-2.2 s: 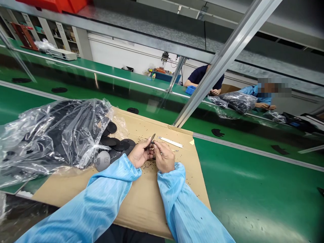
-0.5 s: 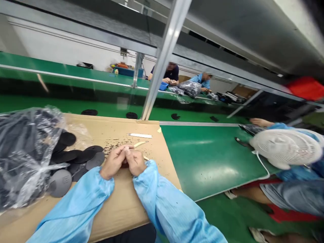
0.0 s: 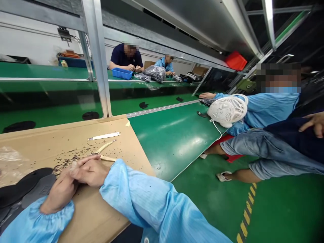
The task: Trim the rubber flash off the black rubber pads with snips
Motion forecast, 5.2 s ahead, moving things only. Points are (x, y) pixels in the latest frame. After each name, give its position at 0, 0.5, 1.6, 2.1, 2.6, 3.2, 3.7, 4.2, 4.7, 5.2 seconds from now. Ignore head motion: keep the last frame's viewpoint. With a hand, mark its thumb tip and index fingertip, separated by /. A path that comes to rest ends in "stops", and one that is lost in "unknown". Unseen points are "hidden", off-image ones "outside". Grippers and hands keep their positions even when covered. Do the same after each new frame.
right hand: (63, 174)/(80, 186) (57, 185)/(66, 185) (59, 185)/(64, 176) (59, 182)/(62, 177) (58, 182)/(62, 178) (58, 182)/(61, 177) (61, 180)/(63, 178) (58, 181)/(61, 179) (60, 179)/(63, 178) (61, 178)/(62, 177)

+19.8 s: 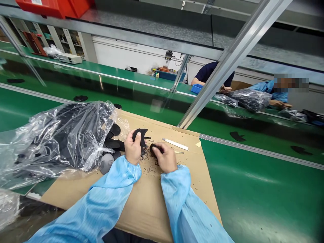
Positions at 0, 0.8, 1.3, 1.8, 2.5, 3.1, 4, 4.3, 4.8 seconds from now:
black rubber pad with prongs: (140, 136) (153, 146) (156, 149) (156, 148) (155, 142) (155, 145) stops
left hand: (142, 132)/(139, 130) (159, 146)/(155, 139) (161, 148)/(159, 142) (160, 144)/(156, 141) (157, 139)/(159, 138) (157, 142)/(158, 140) (157, 141)/(156, 144) (157, 141)/(156, 143) (159, 144)/(157, 143)
right hand: (154, 148)/(153, 146) (159, 143)/(159, 146) (157, 150)/(157, 155) (159, 148)/(156, 148) (159, 149)/(154, 144) (161, 150)/(155, 144) (160, 151)/(154, 144) (161, 150)/(154, 145) (167, 144)/(161, 147)

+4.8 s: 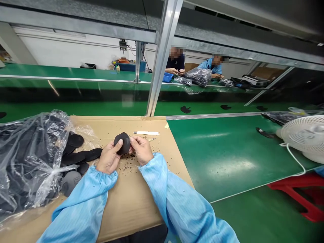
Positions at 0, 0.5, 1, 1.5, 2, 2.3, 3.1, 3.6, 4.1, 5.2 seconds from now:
black rubber pad with prongs: (122, 143) (122, 142) (122, 141) (113, 140) (113, 142) (119, 142) (123, 145) (122, 145) (117, 142) (118, 142)
round black pad: (122, 143) (122, 142) (122, 141) (113, 140) (113, 142) (119, 142) (123, 145) (122, 145) (117, 142) (118, 142)
cream-handled snips: (150, 140) (147, 142) (145, 144) (142, 146) (133, 139) (137, 144) (135, 148) (137, 145) (134, 143) (133, 144)
left hand: (124, 140)/(124, 139) (123, 139)/(123, 136) (123, 140)/(121, 136) (113, 137)/(116, 138) (113, 138)/(114, 137) (118, 140)/(121, 139) (123, 142)/(126, 144) (125, 141)/(124, 139) (119, 138)/(118, 138) (120, 138)/(117, 139)
right hand: (129, 138)/(127, 142) (129, 139)/(127, 139) (129, 140)/(127, 138) (140, 151)/(142, 139) (133, 143)/(131, 133) (130, 145)/(129, 142) (127, 146)/(124, 146) (129, 145)/(128, 147) (129, 145)/(131, 135) (137, 147)/(131, 140)

